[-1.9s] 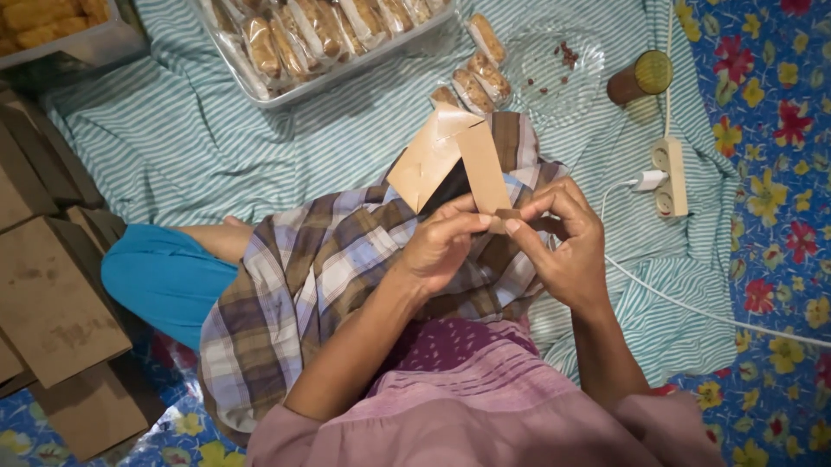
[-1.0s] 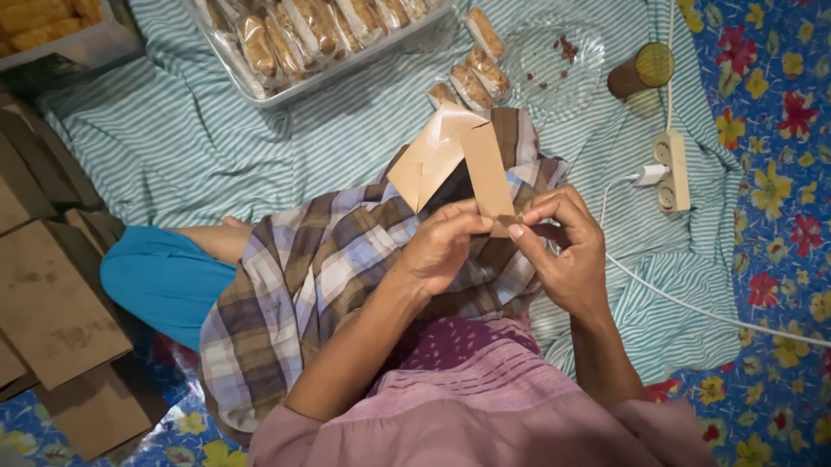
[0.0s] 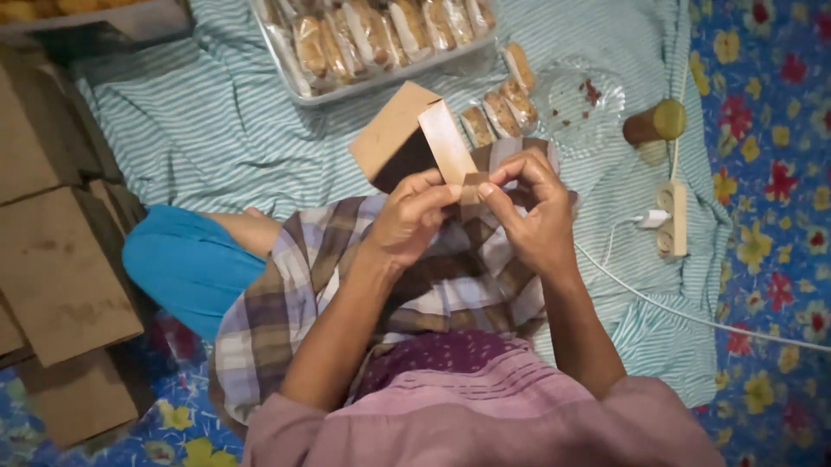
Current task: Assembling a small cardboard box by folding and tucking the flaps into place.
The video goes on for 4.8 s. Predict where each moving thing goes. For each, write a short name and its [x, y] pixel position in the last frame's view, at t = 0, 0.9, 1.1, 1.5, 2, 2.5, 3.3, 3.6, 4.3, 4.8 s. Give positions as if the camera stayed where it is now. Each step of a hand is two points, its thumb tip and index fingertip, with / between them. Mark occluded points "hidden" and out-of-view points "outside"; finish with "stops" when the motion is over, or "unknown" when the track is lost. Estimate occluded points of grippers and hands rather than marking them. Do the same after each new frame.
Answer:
small brown cardboard box: [412, 143] [384, 135] [385, 131] [395, 135] [398, 135] [395, 131] [391, 134] [394, 130] [409, 122] [410, 127]
left hand: [467, 189]/[481, 173] [432, 176]/[440, 167] [445, 178]/[453, 169] [462, 189]/[469, 178] [468, 190]/[471, 174] [469, 187]/[470, 172] [474, 192]/[471, 174] [470, 190]/[467, 176] [463, 182]/[472, 169] [464, 182]/[474, 166]
right hand: [484, 184]/[494, 183] [453, 170]/[460, 168] [461, 171]/[459, 166] [481, 181]/[477, 184] [484, 173]/[486, 172] [477, 173]/[490, 167] [478, 174]/[477, 167] [480, 172]/[477, 155] [482, 171]/[486, 170] [482, 170]/[489, 168]

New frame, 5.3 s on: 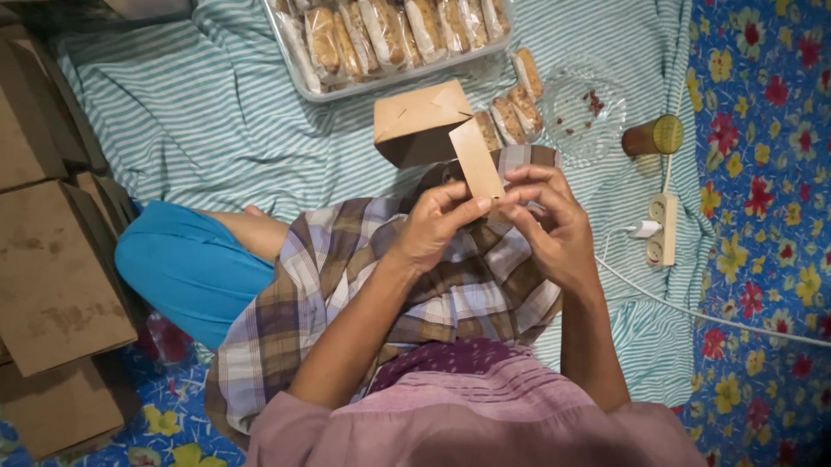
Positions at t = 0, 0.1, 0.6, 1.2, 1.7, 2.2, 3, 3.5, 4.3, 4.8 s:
small brown cardboard box: [434, 137] [433, 136] [433, 148] [427, 147] [435, 142] [446, 140] [440, 137] [443, 140] [446, 149] [443, 152]
left hand: [495, 201]/[501, 185] [494, 201]/[499, 187] [504, 203]/[504, 189] [500, 201]/[500, 187] [503, 211]/[505, 193] [511, 218]/[513, 198] [504, 221]/[503, 201] [504, 208]/[504, 199] [497, 208]/[499, 213] [500, 215]/[493, 213]
right hand: [506, 206]/[503, 198] [508, 215]/[506, 209] [521, 213]/[516, 209] [518, 206]/[516, 203] [524, 203]/[527, 195] [522, 210]/[539, 199] [520, 209]/[514, 202] [518, 207]/[515, 198] [520, 212]/[526, 208] [511, 221]/[518, 214]

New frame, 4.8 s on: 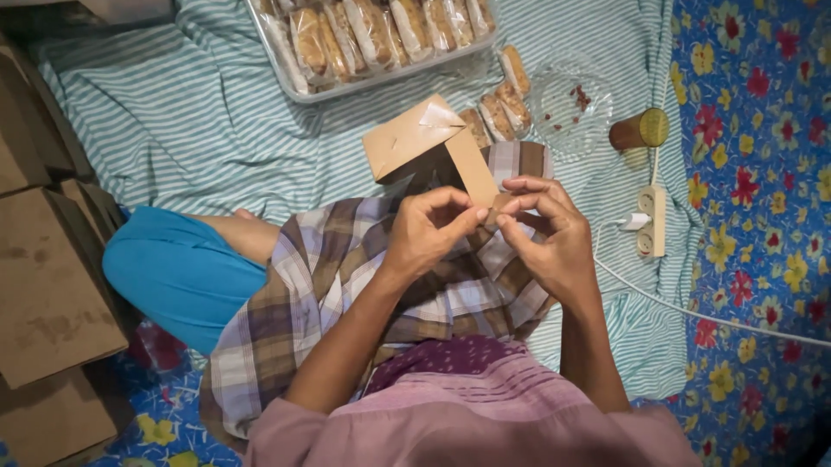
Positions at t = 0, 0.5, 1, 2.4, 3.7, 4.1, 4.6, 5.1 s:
small brown cardboard box: [428, 152] [425, 154] [414, 161] [457, 213] [459, 227] [458, 234] [460, 250] [463, 246]
left hand: [488, 212]/[480, 211] [485, 212]/[481, 214] [471, 205]/[469, 220] [468, 180]/[455, 108] [486, 212]/[470, 160] [481, 207]/[480, 193] [485, 213]/[493, 200] [477, 210]/[474, 200]
right hand: [498, 219]/[505, 211] [499, 213]/[505, 207] [489, 212]/[492, 191] [519, 149]/[496, 109] [505, 171]/[483, 179] [501, 179]/[490, 184] [504, 200]/[498, 195] [467, 214]/[474, 205]

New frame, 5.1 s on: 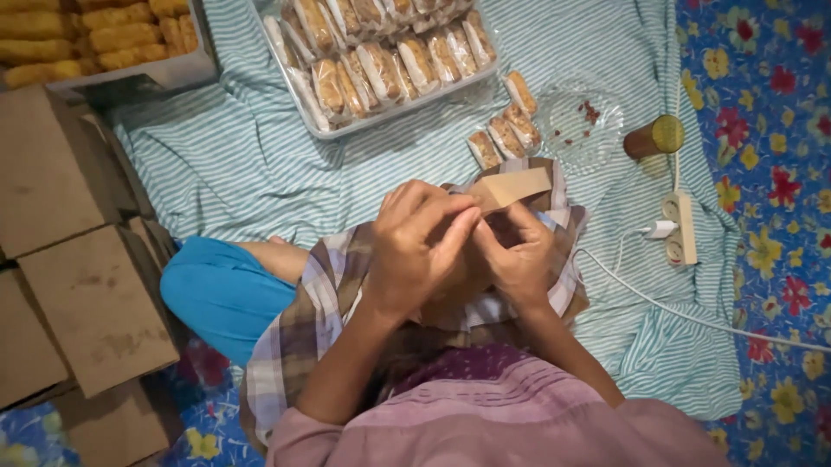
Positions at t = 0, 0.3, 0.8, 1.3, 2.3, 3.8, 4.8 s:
small brown cardboard box: [471, 246] [473, 243] [477, 243] [475, 244] [472, 241] [476, 172] [402, 173]
left hand: [477, 209]/[474, 200] [474, 214]/[470, 212] [475, 222]/[469, 216] [467, 230]/[458, 224] [462, 216]/[460, 216] [444, 239]/[402, 144] [367, 186]/[360, 147]
right hand: [477, 220]/[482, 211] [492, 217]/[483, 200] [487, 217]/[487, 219] [474, 225]/[477, 223] [490, 217]/[480, 209] [545, 150]/[542, 142] [431, 184]/[428, 167]

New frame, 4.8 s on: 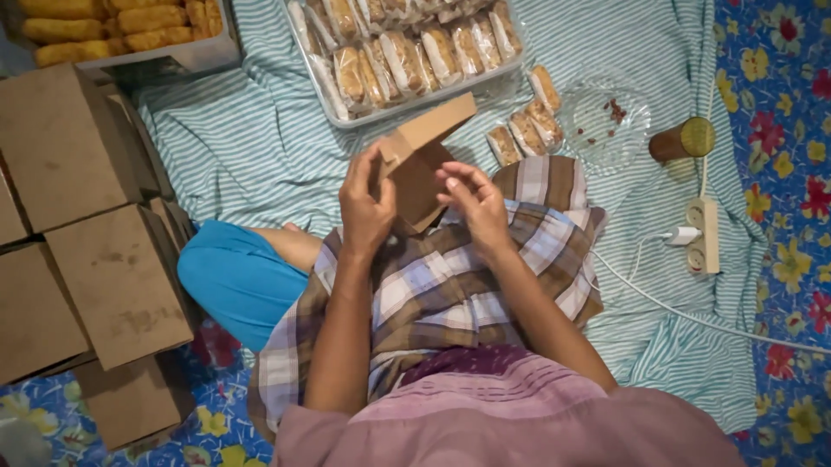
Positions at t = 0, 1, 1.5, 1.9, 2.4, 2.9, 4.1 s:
small brown cardboard box: [421, 166] [435, 163] [493, 183] [497, 201] [503, 202] [503, 186] [509, 204]
left hand: [385, 178]/[380, 138] [353, 170]/[340, 143] [411, 180]/[379, 135] [442, 163]/[441, 128] [492, 190]/[482, 128] [437, 189]/[412, 135] [452, 196]/[441, 180]
right hand: [449, 178]/[447, 162] [516, 159]/[494, 109] [558, 170]/[519, 133] [540, 190]/[505, 156] [534, 178]/[515, 154] [577, 159]/[589, 113] [608, 195]/[578, 165]

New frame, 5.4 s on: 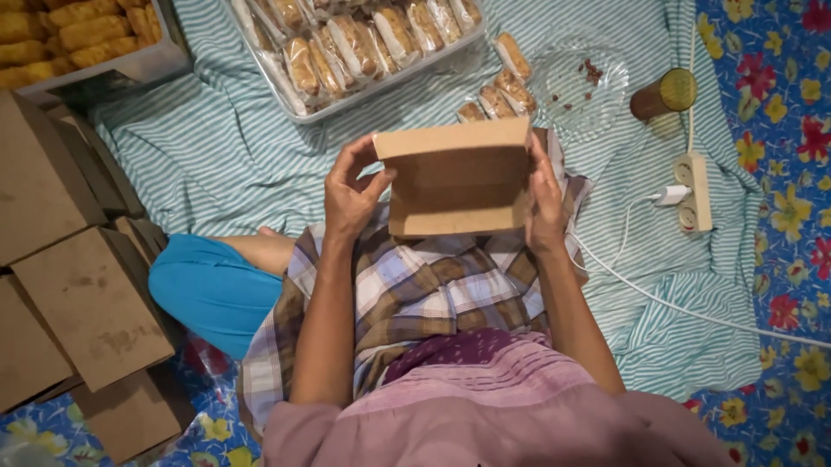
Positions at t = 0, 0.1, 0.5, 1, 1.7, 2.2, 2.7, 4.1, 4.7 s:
small brown cardboard box: [457, 179] [457, 176] [439, 171] [414, 149] [369, 166] [384, 127] [376, 139] stops
left hand: [395, 170]/[373, 135] [389, 167]/[369, 135] [359, 148]/[348, 132] [351, 147]/[324, 124] [309, 159]/[304, 154] [339, 123]/[339, 116] [333, 135]/[314, 135] [307, 135]/[312, 139] [316, 139]/[314, 138]
right hand: [538, 172]/[536, 137] [538, 170]/[530, 140] [501, 186]/[510, 134] [483, 167]/[485, 111] [443, 174]/[437, 133] [443, 144]/[450, 110] [445, 154]/[429, 109] [449, 146]/[448, 110] [461, 116]/[469, 89]

